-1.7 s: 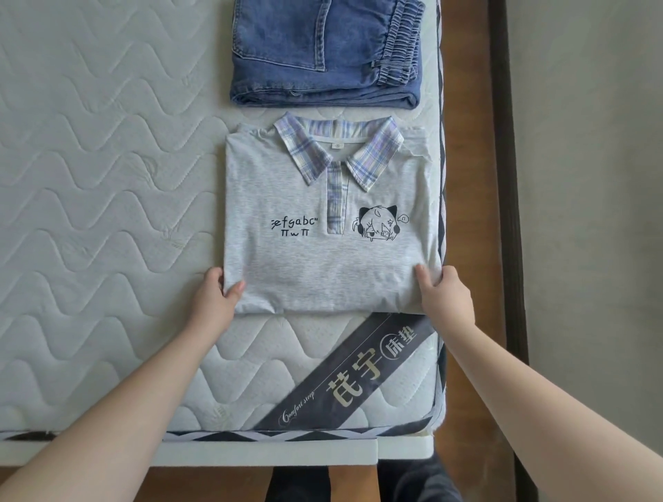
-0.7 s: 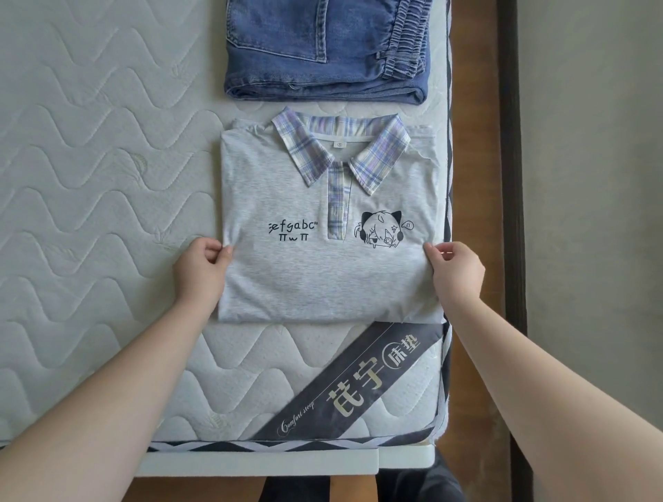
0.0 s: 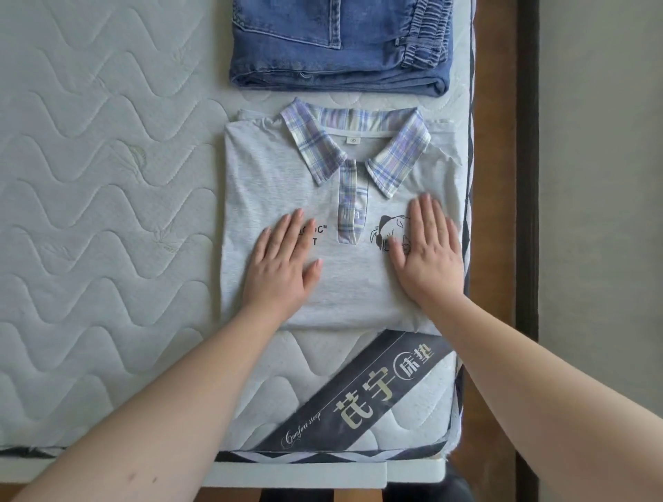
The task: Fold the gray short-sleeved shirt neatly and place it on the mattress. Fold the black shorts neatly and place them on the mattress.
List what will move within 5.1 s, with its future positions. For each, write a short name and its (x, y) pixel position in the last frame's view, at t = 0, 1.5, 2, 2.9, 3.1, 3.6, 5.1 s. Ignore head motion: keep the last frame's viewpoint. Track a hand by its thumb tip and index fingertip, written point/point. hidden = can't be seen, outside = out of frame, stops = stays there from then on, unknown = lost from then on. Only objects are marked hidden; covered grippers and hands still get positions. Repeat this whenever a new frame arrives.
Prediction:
left hand: (315, 259)/(306, 222) (241, 491)/(247, 453) unknown
right hand: (393, 237)/(418, 204) (429, 472)/(433, 435) unknown

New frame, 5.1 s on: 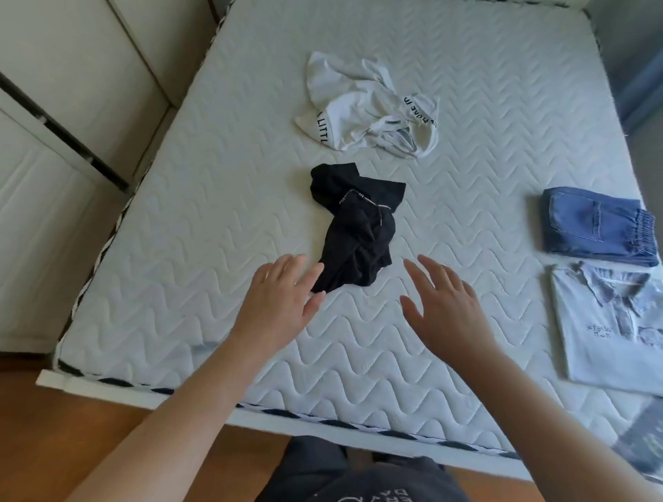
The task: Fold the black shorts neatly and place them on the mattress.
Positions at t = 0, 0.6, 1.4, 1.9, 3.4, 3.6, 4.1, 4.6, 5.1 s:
black drawstring shorts: (356, 223) (356, 223) (358, 227) (368, 263) (383, 341) (381, 341) (387, 322) (398, 319) (401, 319)
left hand: (315, 292)/(310, 269) (345, 251)/(344, 233) (359, 241)/(357, 212) (369, 282)/(368, 266) (395, 284)/(400, 288) (415, 275)/(416, 286) (331, 270)/(345, 239) (333, 241)/(346, 248) (315, 223)/(326, 225)
right hand: (404, 299)/(410, 263) (396, 250)/(402, 225) (376, 230)/(388, 211) (387, 267)/(390, 258) (412, 330)/(407, 302) (406, 329)/(415, 314) (500, 323)/(490, 311) (485, 311)/(495, 321) (552, 311)/(555, 290)

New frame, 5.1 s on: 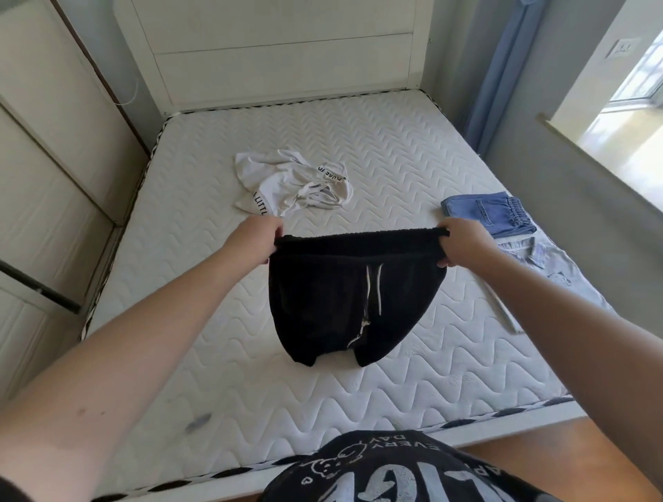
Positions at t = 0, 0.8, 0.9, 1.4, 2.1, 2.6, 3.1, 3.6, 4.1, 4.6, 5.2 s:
black drawstring shorts: (352, 294) (340, 267) (340, 267) (367, 256) (389, 232) (386, 229) (383, 242) (382, 248) (387, 237) (393, 228) (387, 230)
left hand: (270, 245)/(278, 244) (282, 199)/(282, 219) (284, 224)/(276, 226) (282, 194)/(283, 188) (289, 147)/(286, 148) (278, 143)/(289, 139) (305, 169)/(305, 147) (291, 157)/(304, 160) (354, 159)/(356, 164) (378, 164)/(372, 149) (359, 148)/(369, 142)
right hand: (443, 253)/(440, 240) (450, 204)/(448, 200) (457, 212)/(441, 220) (464, 213)/(465, 206) (482, 161)/(475, 146) (478, 150)/(484, 137) (472, 149)/(461, 150) (466, 147)/(453, 170) (419, 157)/(396, 179) (431, 152)/(380, 160) (420, 185)/(429, 154)

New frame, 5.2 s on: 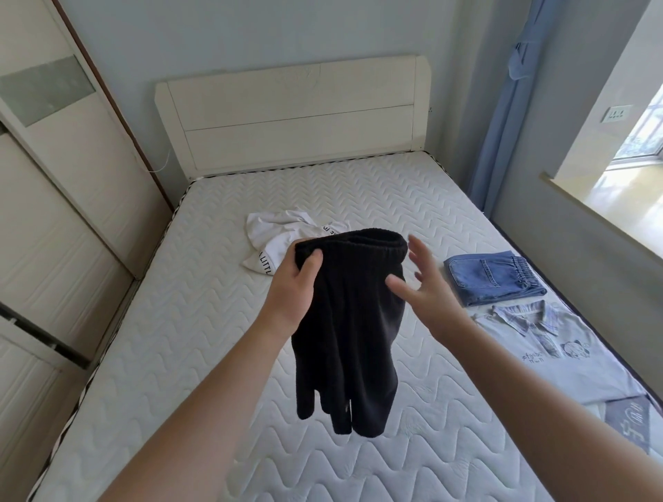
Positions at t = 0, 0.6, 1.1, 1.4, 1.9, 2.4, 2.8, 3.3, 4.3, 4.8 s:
black drawstring shorts: (347, 326) (387, 345) (369, 339) (369, 326) (363, 332) (351, 317) (347, 326) (379, 382) (386, 495) (346, 475)
left hand: (320, 248)/(329, 242) (360, 326)/(356, 263) (382, 310)/(371, 277) (380, 286)/(373, 256) (362, 265)/(370, 242) (346, 261)/(345, 242) (321, 280)/(316, 257) (283, 372)/(284, 350) outside/(288, 486) outside/(251, 496)
right hand: (385, 277)/(394, 245) (358, 286)/(363, 274) (427, 322)/(407, 332) (415, 340)/(396, 348) (410, 359)/(391, 404) (416, 354)/(384, 395) (418, 340)/(403, 347) (461, 354)/(457, 336) (476, 445)/(465, 436) (401, 406)/(396, 406)

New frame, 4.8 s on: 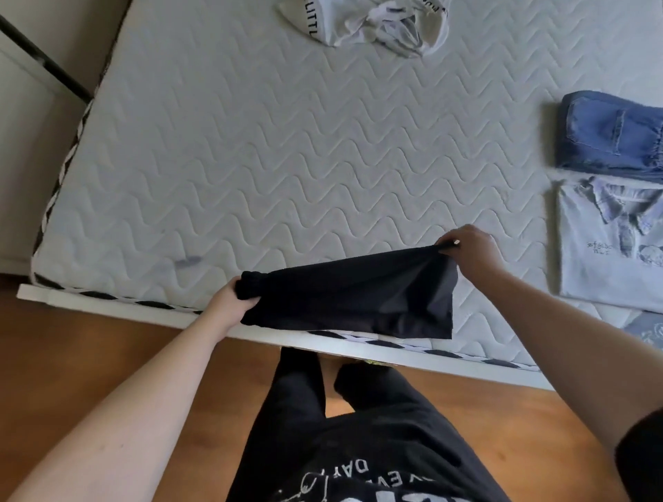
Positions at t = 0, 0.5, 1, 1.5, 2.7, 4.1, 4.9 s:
black drawstring shorts: (357, 293) (312, 263) (310, 256) (316, 261) (330, 257) (325, 258) (314, 258)
left hand: (265, 293)/(257, 279) (216, 252)/(211, 246) (226, 239)/(216, 221) (333, 219)/(340, 208) (363, 203)/(358, 196) (350, 201)/(340, 191) (332, 212)/(333, 204)
right hand: (442, 251)/(437, 250) (359, 199)/(364, 198) (354, 210)/(359, 199) (387, 239)/(392, 231) (403, 219)/(403, 218) (394, 246)/(405, 249) (397, 224)/(391, 219)

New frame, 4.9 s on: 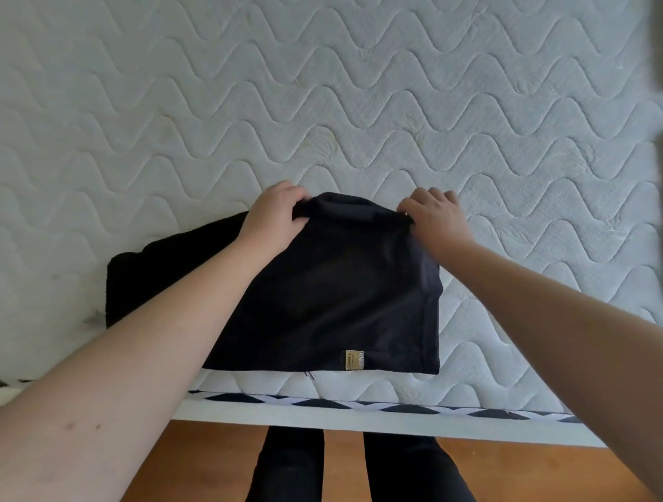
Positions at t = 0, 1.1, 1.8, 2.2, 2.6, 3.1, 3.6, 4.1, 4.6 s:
black drawstring shorts: (290, 290) (276, 309) (265, 307) (269, 308) (279, 308) (356, 310) (347, 318) (279, 323) (269, 308)
left hand: (307, 217)/(307, 203) (295, 297)/(294, 298) (331, 295)/(315, 254) (321, 311)/(307, 272) (330, 331)/(323, 293) (361, 308)/(362, 273) (368, 324)/(382, 294) (243, 275)/(252, 267) (198, 258)/(220, 265)
right hand: (417, 220)/(405, 212) (401, 299)/(396, 285) (396, 275)/(417, 241) (424, 284)/(451, 290) (428, 287)/(443, 293) (504, 298)/(505, 294) (459, 295)/(455, 262) (311, 289)/(306, 254) (225, 285)/(222, 256)

